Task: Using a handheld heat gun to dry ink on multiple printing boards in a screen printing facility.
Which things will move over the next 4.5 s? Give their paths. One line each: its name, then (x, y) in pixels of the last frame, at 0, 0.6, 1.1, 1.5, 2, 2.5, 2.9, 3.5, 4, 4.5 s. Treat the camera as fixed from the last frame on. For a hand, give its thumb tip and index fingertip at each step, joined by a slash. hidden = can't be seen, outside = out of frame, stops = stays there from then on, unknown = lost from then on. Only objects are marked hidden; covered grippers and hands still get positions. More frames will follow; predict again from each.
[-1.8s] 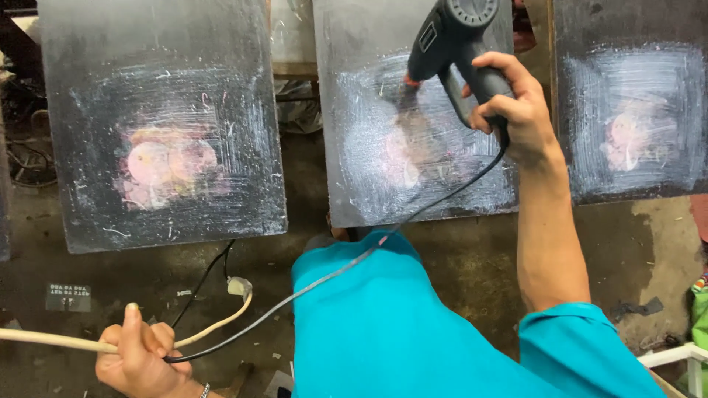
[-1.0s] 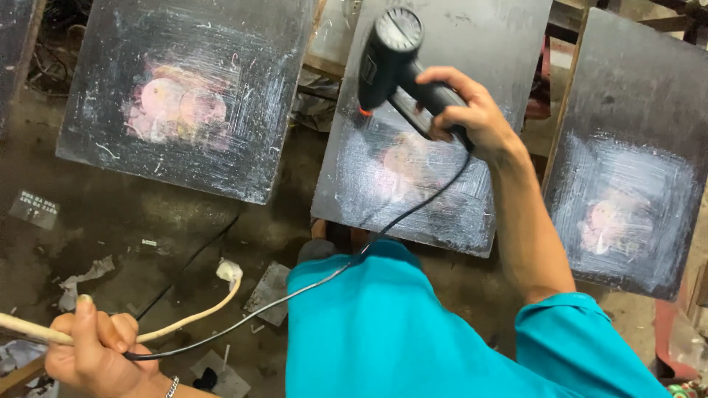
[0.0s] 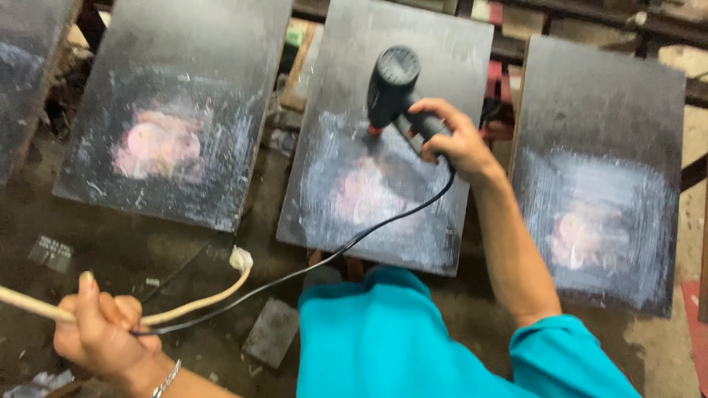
black heat gun: (398, 97) (416, 100) (402, 99) (440, 104) (442, 127) (464, 120) (445, 119) (445, 117) (447, 116) (363, 93)
beige extension cord with white socket: (116, 322) (85, 327) (95, 328) (82, 330) (118, 320) (119, 322) (114, 326) (109, 324) (113, 319) (93, 343)
left hand: (84, 277)/(104, 325) (70, 286)/(87, 332) (68, 288)/(77, 335) (67, 292)/(80, 335) (80, 279)/(97, 321) (82, 281)/(83, 314) (71, 284)/(80, 327) (71, 283)/(73, 321) (78, 278)/(81, 315) (58, 300)/(75, 342)
right hand: (430, 152)/(415, 112) (444, 157)/(428, 116) (430, 158)/(417, 118) (457, 158)/(445, 126) (475, 180)/(463, 148) (483, 178)/(477, 146) (467, 176)/(458, 145) (466, 172)/(457, 140) (463, 171)/(457, 138) (393, 137)/(379, 105)

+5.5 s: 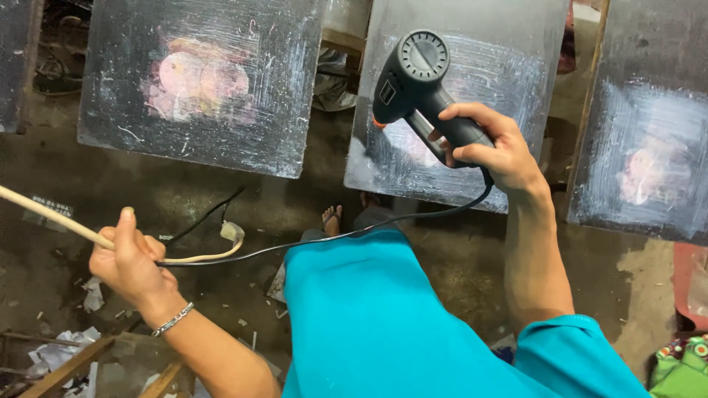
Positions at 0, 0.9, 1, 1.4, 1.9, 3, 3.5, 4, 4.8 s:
black heat gun: (418, 91) (438, 83) (438, 97) (431, 98) (427, 123) (450, 179) (472, 186) (475, 188) (482, 160)
beige extension cord with white socket: (116, 247) (86, 245) (87, 243) (99, 219) (109, 217) (114, 222) (120, 212) (110, 202) (121, 205)
left hand: (126, 212)/(131, 255) (114, 215)/(115, 259) (115, 213)/(116, 258) (133, 195)/(127, 240) (136, 187)/(127, 230) (142, 196)/(130, 234) (153, 190)/(139, 224) (155, 187)/(142, 220) (159, 188)/(138, 205)
right hand: (455, 153)/(444, 117) (448, 153)/(446, 114) (459, 163)/(455, 123) (454, 167)/(450, 129) (450, 198)/(446, 160) (470, 250)/(466, 213) (491, 255)/(488, 223) (487, 260)/(485, 225) (485, 226)/(495, 197)

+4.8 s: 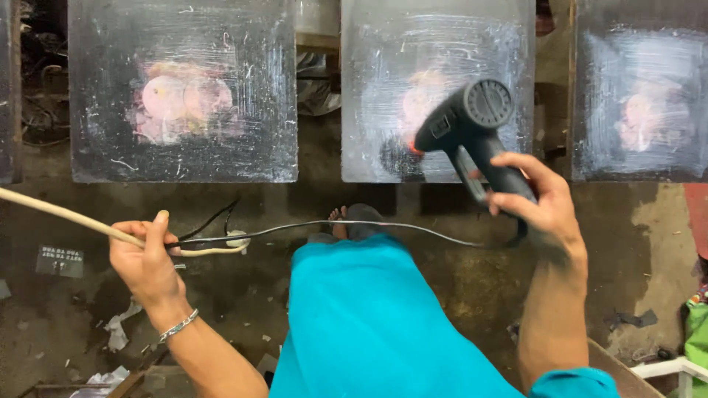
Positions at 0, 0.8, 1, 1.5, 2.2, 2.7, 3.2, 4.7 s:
black heat gun: (473, 128) (442, 83) (431, 86) (420, 70) (476, 46) (505, 41) (533, 50) (276, 163)
beige extension cord with white socket: (124, 237) (119, 242) (115, 267) (136, 296) (156, 293) (208, 343) (244, 349) (172, 361)
left hand: (158, 214)/(141, 233) (164, 230)/(123, 220) (172, 260)/(141, 246) (194, 281)/(189, 276) (235, 269)/(233, 277) (247, 323)/(259, 326) (314, 314)/(333, 326) (247, 327)/(265, 351)
right hand: (488, 194)/(493, 163) (461, 153)/(462, 116) (463, 151)/(456, 110) (451, 146)/(437, 83) (510, 117)/(496, 64) (559, 102)/(538, 56) (584, 101)/(561, 61) (349, 193)/(307, 170)

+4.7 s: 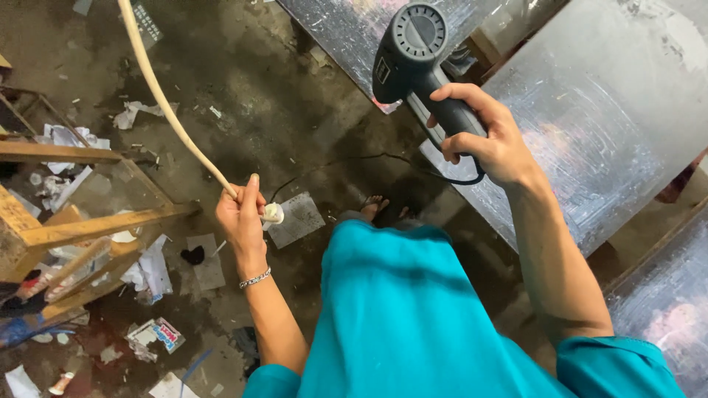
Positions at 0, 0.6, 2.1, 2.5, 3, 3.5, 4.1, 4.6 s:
black heat gun: (418, 66) (491, 103) (624, 297) (630, 301) (643, 297) (662, 288) (628, 216) (631, 193)
beige extension cord with white socket: (186, 142) (205, 80) (317, 92) (321, 91) (318, 88) (318, 84) (294, 85) (288, 79)
left hand: (254, 177)/(249, 207) (283, 150)/(279, 169) (345, 95)/(324, 115) (347, 94)/(327, 117) (343, 94)/(324, 116) (344, 93)/(324, 114) (326, 96)/(307, 116) (323, 97)/(303, 115)
right hand: (443, 143)/(432, 95) (490, 180)/(495, 137) (575, 352)/(606, 328) (579, 353)/(609, 330) (590, 349)/(620, 326) (605, 333)/(639, 314) (583, 270)/(617, 244) (590, 251)/(624, 220)

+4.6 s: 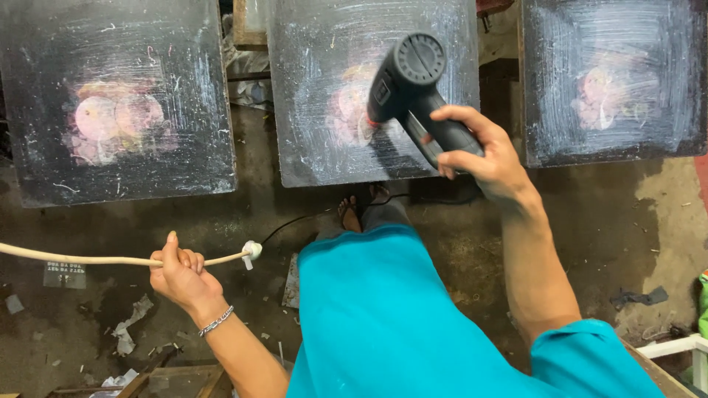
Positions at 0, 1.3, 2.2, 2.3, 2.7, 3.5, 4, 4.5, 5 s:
black heat gun: (414, 91) (497, 72) (497, 50) (472, 48) (403, 50) (528, 11) outside outside (404, 12)
beige extension cord with white socket: (131, 261) (137, 226) (129, 227) (126, 232) (113, 252) (126, 229) (127, 244) (131, 246) (129, 252)
left hand: (174, 237)/(172, 267) (184, 205)/(183, 240) (182, 209)/(181, 243) (182, 211)/(177, 247) (180, 230)/(174, 263) (186, 210)/(179, 243) (184, 223)/(177, 255) (185, 223)/(180, 255) (188, 230)/(185, 260)
right hand: (437, 157)/(432, 112) (505, 149)/(509, 105) (504, 120)/(509, 80) (484, 114)/(486, 75) (434, 115)/(425, 76) (533, 77)/(536, 36) (508, 25)/outside (520, 15)/outside (444, 68)/(428, 31)

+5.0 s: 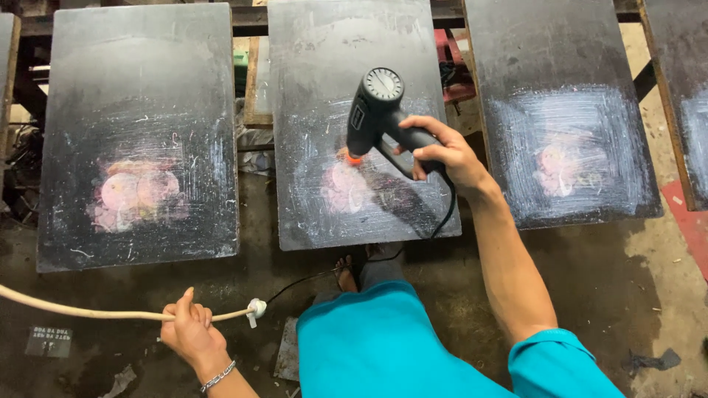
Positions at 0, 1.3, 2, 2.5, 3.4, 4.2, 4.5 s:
black heat gun: (382, 113) (656, 186) (673, 163) (644, 102) (606, 73) (629, 73) (643, 71)
beige extension cord with white socket: (133, 315) (189, 313) (301, 282) (267, 304) (286, 267) (305, 247) (313, 243)
left hand: (190, 292)/(183, 323) (272, 292)/(306, 293) (357, 332)/(378, 307) (384, 344)/(390, 353) (367, 344)/(370, 334) (371, 334)/(378, 328) (375, 335)/(387, 327)
right hand: (417, 153)/(402, 125) (645, 258)/(678, 208) (680, 226)/(684, 188) (660, 156)/(653, 119) (637, 123)/(625, 84) (650, 118)/(647, 85) (659, 110)/(659, 76)

